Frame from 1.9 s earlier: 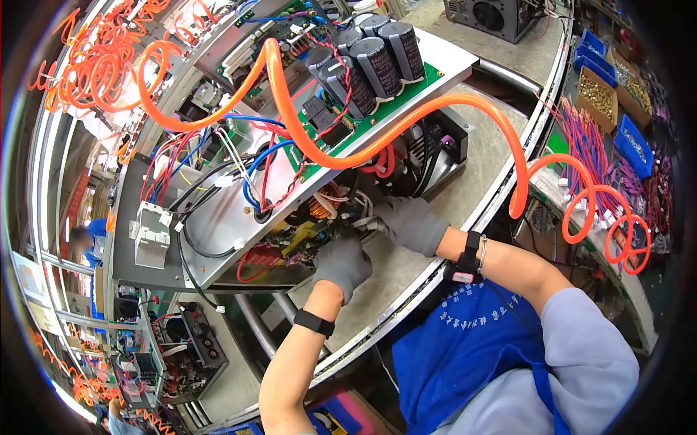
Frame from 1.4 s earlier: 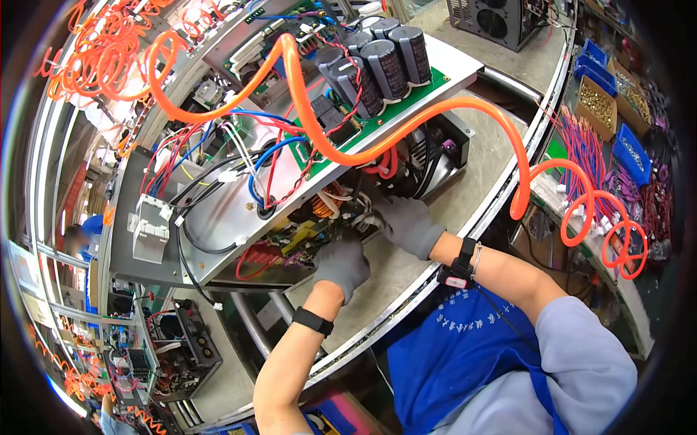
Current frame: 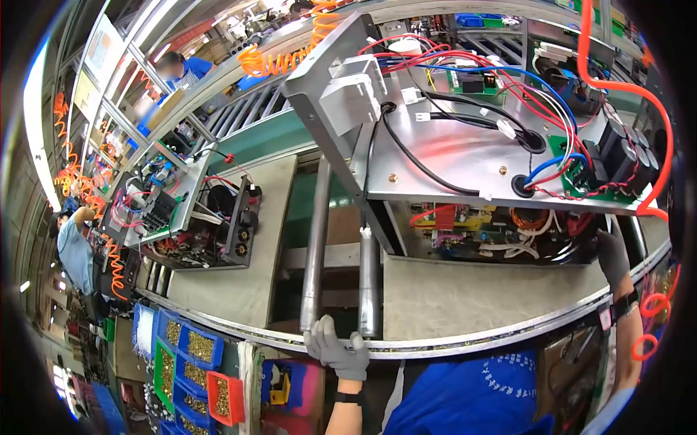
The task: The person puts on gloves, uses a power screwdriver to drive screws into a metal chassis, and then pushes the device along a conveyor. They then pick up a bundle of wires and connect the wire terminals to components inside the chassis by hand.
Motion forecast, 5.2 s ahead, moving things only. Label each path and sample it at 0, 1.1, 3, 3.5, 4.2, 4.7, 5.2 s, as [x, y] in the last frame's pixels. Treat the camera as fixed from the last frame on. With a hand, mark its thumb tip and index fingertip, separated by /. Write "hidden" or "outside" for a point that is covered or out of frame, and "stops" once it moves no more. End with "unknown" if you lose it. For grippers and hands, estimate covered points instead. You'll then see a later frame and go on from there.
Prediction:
open metal chassis with capacitors and white breaker: [479, 169] [367, 192] [360, 181] [360, 181] [360, 181] [233, 224] [228, 226]
open metal chassis with white cylinder and loose wires: [670, 186] [670, 186] [670, 186] [670, 186] [650, 126] [613, 154] [579, 164]
flat grey pallet board: [485, 281] [410, 290] [378, 182] [378, 182] [378, 182] [349, 241] [349, 238]
flat grey pallet board: [655, 196] [655, 196] [655, 196] [655, 196] [603, 165] [547, 224] [494, 232]
right hand: [599, 232]/[600, 211] [488, 277]/[497, 249] unknown

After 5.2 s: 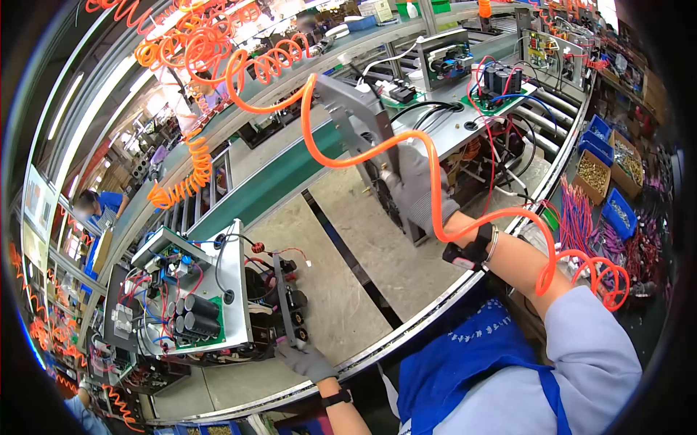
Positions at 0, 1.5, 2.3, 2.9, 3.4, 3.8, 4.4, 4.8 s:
open metal chassis with capacitors and white breaker: [205, 304] [329, 255] [329, 255] [329, 255] [329, 255] hidden hidden hidden
open metal chassis with white cylinder and loose wires: [430, 130] [427, 134] [436, 132] [428, 134] [458, 121] stops
flat grey pallet board: [305, 288] [349, 258] stops
thin blue wire: hidden hidden [526, 90] [522, 95] [546, 84] [513, 57] [485, 52] [460, 37]
left hand: [297, 342]/[287, 341] [363, 79]/[331, 52] [298, 108]/[283, 100] [308, 128]/[284, 110] [466, 63]/[467, 52] [475, 24]/[468, 23] [479, 32]/[475, 35] [448, 18]/[447, 16]
right hand: [388, 172]/[400, 157] [525, 84]/[529, 80] [544, 118]/[541, 127] [530, 83]/[533, 85] [572, 100]/[571, 99] [529, 50]/[526, 51] [489, 52]/[487, 51] [493, 48]/[491, 53]

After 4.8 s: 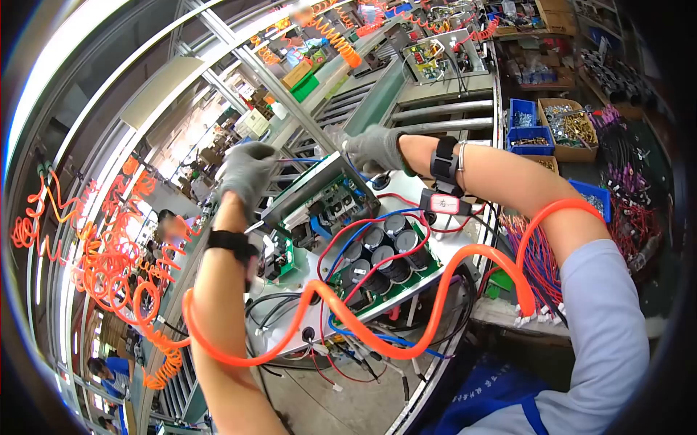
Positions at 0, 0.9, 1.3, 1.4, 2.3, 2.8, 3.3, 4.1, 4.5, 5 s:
thin blue wire: [305, 160] [306, 168] [308, 171] [308, 171] [312, 178] [307, 181] [316, 200] hidden hidden [306, 204]
left hand: [272, 160]/[272, 153] [290, 178]/[294, 177] [302, 201]/[297, 174] [304, 204]/[296, 174] [299, 189]/[306, 203] [290, 218]/[297, 228] [341, 234]/[333, 236] [375, 183]/[368, 184] [383, 174]/[375, 166] [453, 322]/[478, 309]
right hand: [344, 149]/[348, 152] [314, 157]/[310, 155] [313, 157]/[310, 150] [312, 160]/[307, 156] [307, 170]/[304, 174] [336, 143]/[329, 135] [417, 193]/[407, 172] [543, 202]/[540, 196] [547, 172]/[548, 162] [468, 344]/[468, 316]

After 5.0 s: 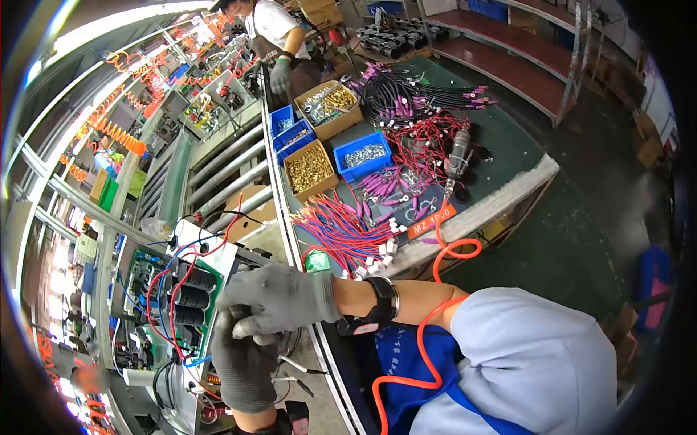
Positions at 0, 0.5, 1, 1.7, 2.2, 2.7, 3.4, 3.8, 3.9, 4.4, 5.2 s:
silver pneumatic screwdriver: [457, 154] [457, 154] [457, 154] [457, 154] [455, 168] [399, 261] [271, 344] [248, 372] [246, 372] [241, 355] [217, 291]
orange coiled air hose: [408, 381] [408, 381] [371, 391] [343, 388] [339, 408] [378, 403] outside outside outside outside [213, 422]
left hand: [224, 314]/[237, 295] [364, 345]/[382, 349] [354, 385]/[373, 387] [309, 368]/[329, 370] [317, 380]/[343, 376] [431, 327]/[421, 327] [145, 340]/[158, 328] [126, 336]/[141, 333] [122, 332]/[141, 333] [116, 317]/[135, 322] [137, 301]/[137, 297]
right hand: [241, 323]/[227, 303] [283, 256]/[279, 246] [337, 344]/[332, 338] [465, 158]/[472, 159] [447, 154]/[452, 155] [398, 255]/[399, 266] [286, 377]/[260, 351] [265, 410]/[237, 380] [262, 410]/[235, 379] [256, 391]/[232, 362] [202, 307]/[215, 305]

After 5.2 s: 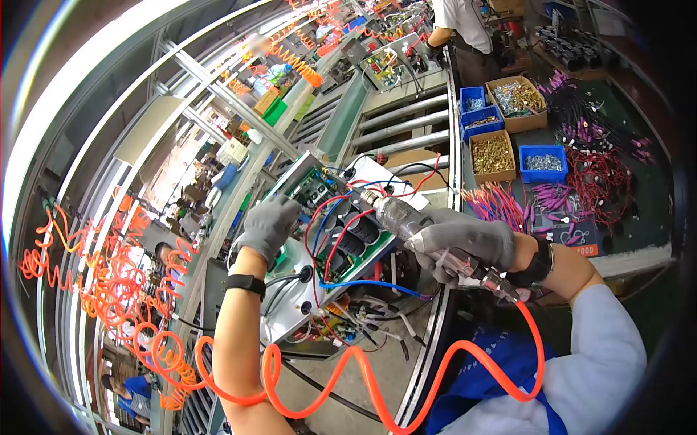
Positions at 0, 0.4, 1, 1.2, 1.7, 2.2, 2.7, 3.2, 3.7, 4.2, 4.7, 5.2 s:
silver pneumatic screwdriver: [425, 236] [405, 225] [389, 208] [385, 208] [367, 231] [355, 240] [355, 242] [357, 238] [353, 238] [350, 239] [364, 247] [428, 279]
orange coiled air hose: [348, 353] [362, 333] [344, 333] [342, 332] [330, 347] [318, 340] [316, 330] [315, 327] [315, 333] [315, 331] [311, 347] [312, 394]
left hand: [297, 214]/[298, 210] [317, 185]/[314, 185] [317, 186]/[315, 184] [317, 186]/[315, 186] [304, 192]/[299, 190] [302, 187]/[292, 182] [302, 185]/[291, 177] [308, 184]/[292, 178] [308, 181]/[293, 179] [307, 182]/[295, 181] [295, 190]/[291, 185] [289, 198]/[285, 195]
right hand: [414, 246]/[410, 248] [384, 228]/[377, 222] [366, 200]/[382, 218] [363, 198]/[380, 215] [340, 211]/[349, 225] [324, 220]/[339, 232] [322, 223]/[340, 234] [324, 218]/[339, 232] [324, 222]/[336, 227] [320, 215]/[340, 237] [330, 234]/[342, 240] [418, 293]/[407, 254]

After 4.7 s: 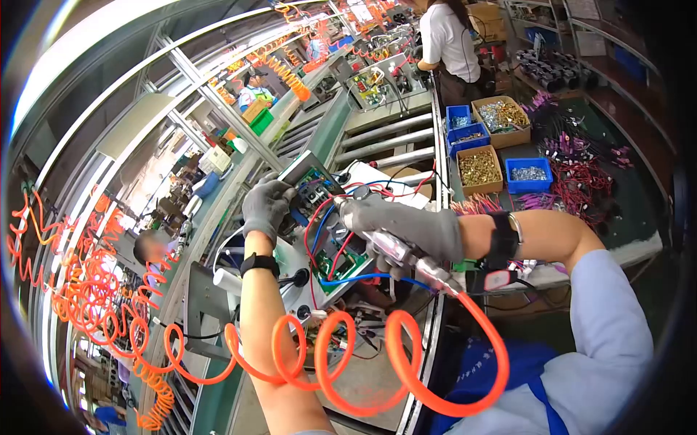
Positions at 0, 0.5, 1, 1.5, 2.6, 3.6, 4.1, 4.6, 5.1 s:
open metal chassis with white cylinder and loose wires: [310, 253] [310, 253] [310, 253] [310, 253] [298, 281] [312, 302] stops
silver pneumatic screwdriver: [383, 239] [448, 271] [477, 265] [459, 267] [383, 239] [475, 368] [390, 426] [366, 412] [368, 408]
orange coiled air hose: [327, 353] [333, 408] [336, 399] [343, 415] [300, 374] outside outside [321, 425] [296, 352]
left hand: [291, 192]/[288, 187] [287, 199]/[282, 196] [288, 199]/[271, 188] [272, 199]/[246, 186] [191, 365]/[195, 349] outside outside outside/[430, 433] [487, 409]/[469, 388]
right hand: [350, 225]/[356, 235] [445, 281]/[421, 250] [480, 276]/[451, 239] [461, 272]/[435, 236] [369, 264]/[383, 202] [469, 395]/[471, 339] outside/[366, 419] [378, 421]/[351, 411] [401, 406]/[376, 397]

